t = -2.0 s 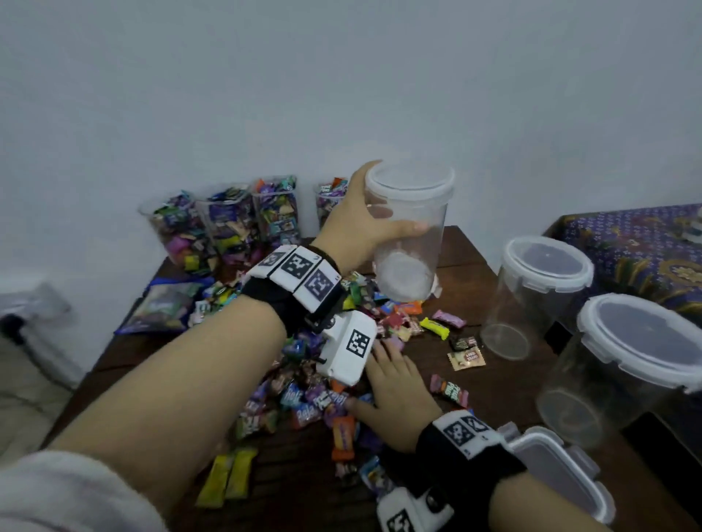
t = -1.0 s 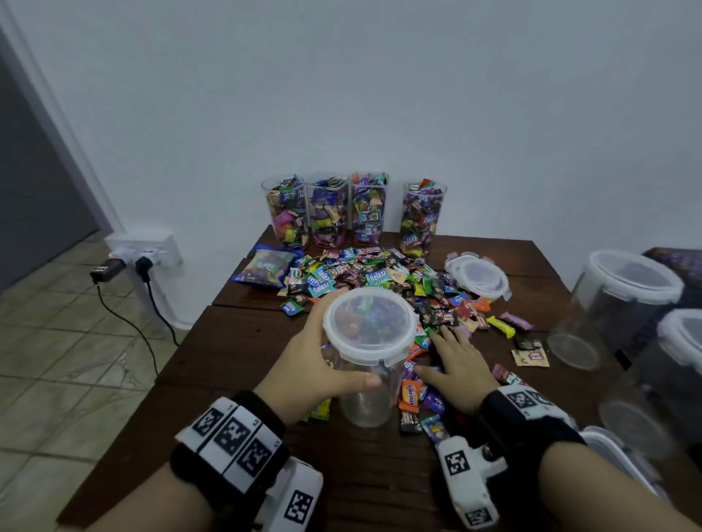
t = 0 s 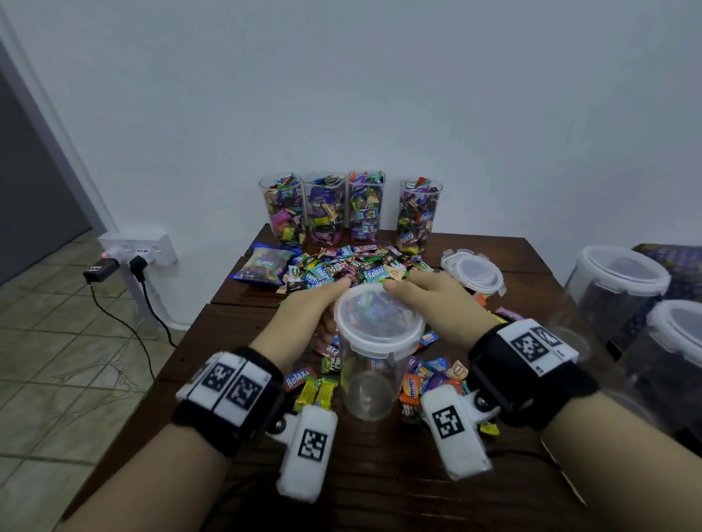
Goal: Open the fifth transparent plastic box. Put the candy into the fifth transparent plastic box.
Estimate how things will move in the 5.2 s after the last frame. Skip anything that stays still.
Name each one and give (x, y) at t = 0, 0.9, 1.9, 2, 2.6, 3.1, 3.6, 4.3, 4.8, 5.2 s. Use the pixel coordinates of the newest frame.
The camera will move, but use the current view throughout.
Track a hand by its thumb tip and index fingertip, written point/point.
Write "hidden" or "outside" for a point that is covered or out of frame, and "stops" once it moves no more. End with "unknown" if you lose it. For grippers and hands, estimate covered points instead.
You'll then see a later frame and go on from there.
round white clip-on lid: (380, 317) (373, 320) (369, 315) (370, 314) (371, 311) (380, 262) (463, 260) (456, 261) (467, 263) (476, 266)
pile of colorful wrapped candies: (367, 276) (367, 276) (367, 276) (367, 276) (367, 276) (367, 276) (367, 276) (367, 276) (368, 271) (361, 292)
left hand: (353, 277)/(348, 313) (349, 294)/(353, 300) (386, 359)/(384, 304) (394, 365)/(389, 305) (385, 369)/(381, 307) (384, 375)/(369, 296) (380, 371)/(365, 296) (359, 391)/(358, 304) (348, 254)/(329, 232) (356, 251)/(332, 237)
right hand: (381, 281)/(405, 302) (396, 295)/(419, 338) (397, 291)/(418, 333) (396, 291)/(416, 331) (371, 308)/(389, 279) (365, 281)/(394, 239) (452, 275)/(484, 257) (444, 256)/(462, 246) (378, 255)/(393, 238) (358, 252)/(370, 233)

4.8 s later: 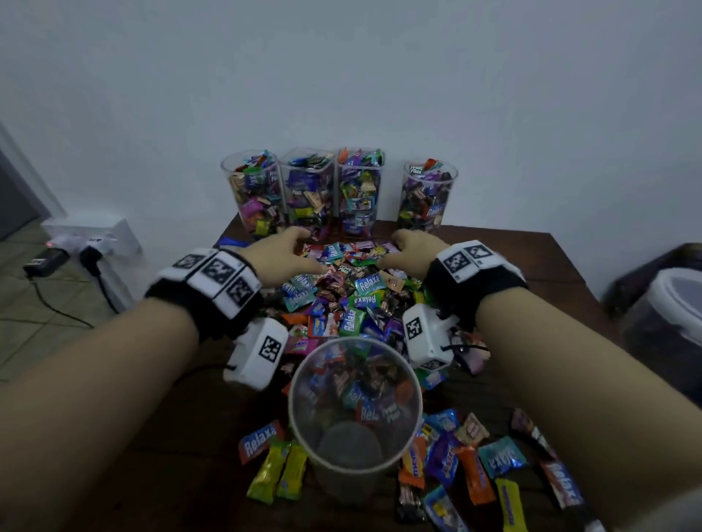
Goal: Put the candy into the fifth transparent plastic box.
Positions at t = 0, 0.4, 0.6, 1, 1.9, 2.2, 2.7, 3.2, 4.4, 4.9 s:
pile of colorful wrapped candies: (356, 302) (350, 313) (349, 316) (355, 323) (360, 364) (362, 356) (362, 356) (361, 360) (366, 370) (358, 378)
left hand: (333, 264)/(311, 231) (346, 253)/(317, 231) (347, 256)/(324, 234) (357, 283)/(341, 260) (348, 326)/(335, 295) (335, 284)/(312, 257) (326, 284)/(301, 258) (346, 303)/(315, 279) (370, 311)/(335, 304) (273, 219)/(275, 250)
right hand: (373, 262)/(393, 237) (349, 253)/(364, 227) (354, 256)/(363, 240) (359, 271)/(362, 254) (377, 322)/(386, 299) (387, 273)/(409, 249) (388, 267)/(411, 260) (384, 297)/(404, 296) (388, 329)/(402, 317) (394, 334)/(402, 322)

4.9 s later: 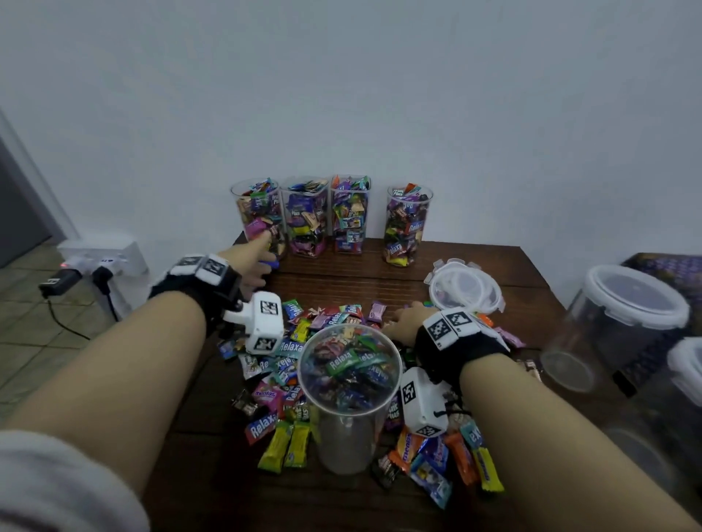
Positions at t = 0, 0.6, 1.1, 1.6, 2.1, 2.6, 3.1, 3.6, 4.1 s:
round white clip-on lid: (463, 287) (463, 287) (456, 286) (463, 285) (468, 284) (467, 261) (459, 264) (449, 268) (455, 262)
pile of colorful wrapped candies: (351, 367) (365, 369) (405, 363) stops
left hand: (276, 234)/(277, 262) (348, 339)/(330, 308) (347, 334)/(336, 308) (352, 335)/(343, 308) stops
right hand: (382, 331)/(390, 323) (378, 334)/(392, 328) (439, 293)/(465, 263) (451, 300)/(477, 273) (468, 286)/(485, 282) (482, 263)/(482, 267) (466, 259)/(475, 264) (432, 294)/(457, 256) (443, 273)/(468, 250)

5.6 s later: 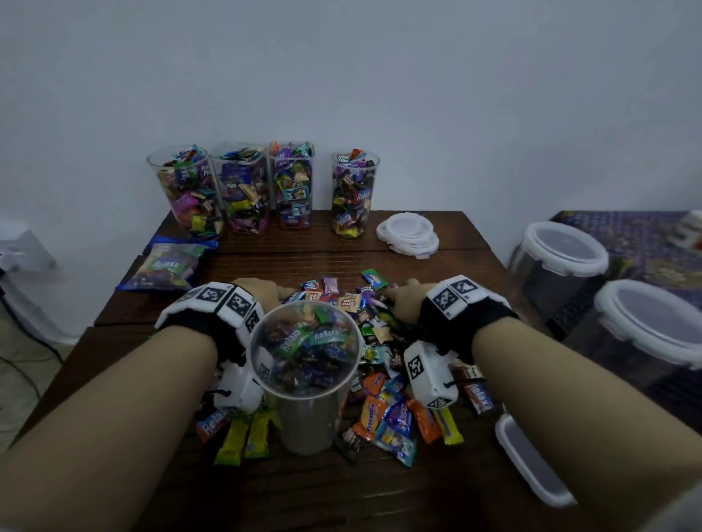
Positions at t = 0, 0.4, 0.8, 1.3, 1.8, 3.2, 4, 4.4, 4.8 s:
clear round plastic container: (306, 376) (306, 376) (306, 376) (306, 376) (306, 376) (306, 376) (306, 376) (316, 382) (318, 384)
pile of colorful wrapped candies: (356, 346) (352, 345) (348, 345) (331, 353) (329, 354) (342, 386) stops
handful of wrapped candies: hidden hidden hidden hidden hidden (366, 279) (315, 452) (320, 458) (320, 462)
handful of wrapped candies: hidden hidden hidden hidden hidden (240, 278) (270, 286) (318, 315) (315, 346)

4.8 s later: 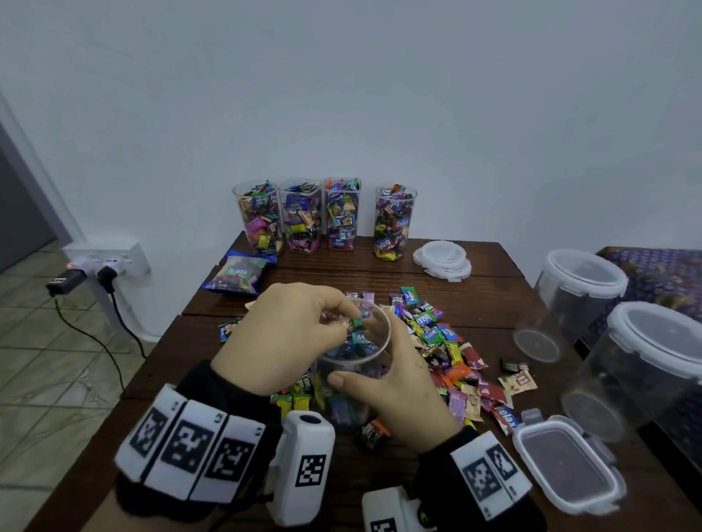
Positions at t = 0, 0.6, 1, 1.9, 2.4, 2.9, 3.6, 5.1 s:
pile of colorful wrapped candies: (389, 351) (389, 351) (365, 352) (367, 353) (361, 361) stops
handful of wrapped candies: (349, 325) (345, 391) (345, 392) (345, 392) (345, 392) (345, 392) hidden hidden
handful of wrapped candies: hidden hidden hidden hidden (403, 303) (373, 289) (346, 390) hidden
handful of wrapped candies: hidden hidden hidden hidden (298, 295) (297, 268) (314, 269) (348, 381)
left hand: (342, 323)/(366, 315) (299, 300)/(310, 283) (314, 376)/(320, 310) (305, 331)/(302, 344) (310, 301)/(301, 311) (310, 273)/(311, 273) (331, 280)/(336, 272) (265, 306)/(253, 307)
right hand: (332, 377)/(358, 315) (363, 382)/(365, 307) (377, 383)/(367, 308) (387, 350)/(386, 345) (398, 306)/(390, 295) (364, 292)/(353, 265) (335, 354)/(386, 262) (399, 333)/(414, 286)

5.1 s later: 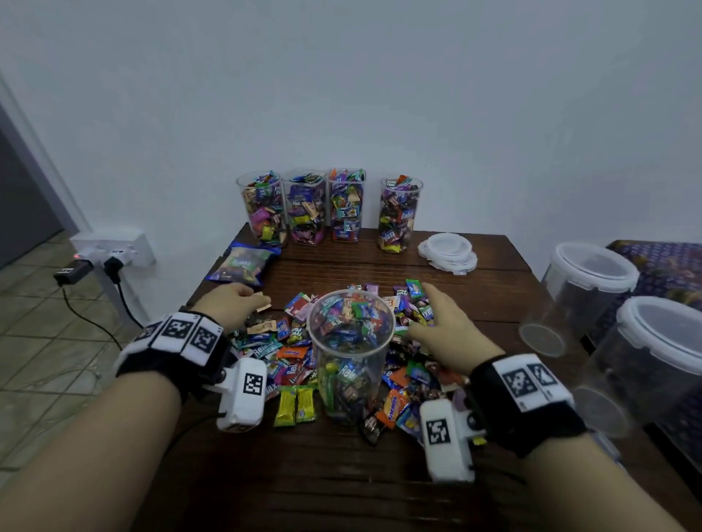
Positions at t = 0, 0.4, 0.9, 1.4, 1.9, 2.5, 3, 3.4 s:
pile of colorful wrapped candies: (356, 349) (366, 339) (367, 339) (365, 344) stops
handful of wrapped candies: hidden hidden hidden hidden (413, 319) (373, 257) (346, 358) hidden
handful of wrapped candies: hidden hidden hidden hidden (303, 302) (303, 260) (326, 245) (352, 278)
left hand: (269, 298)/(257, 298) (285, 309)/(259, 306) unknown
right hand: (402, 325)/(418, 279) (416, 323)/(436, 293) (385, 349)/(392, 307) (403, 329)/(394, 327) (416, 317)/(405, 325) (379, 268)/(359, 268) (352, 294)/(353, 284) (334, 370)/(359, 299)

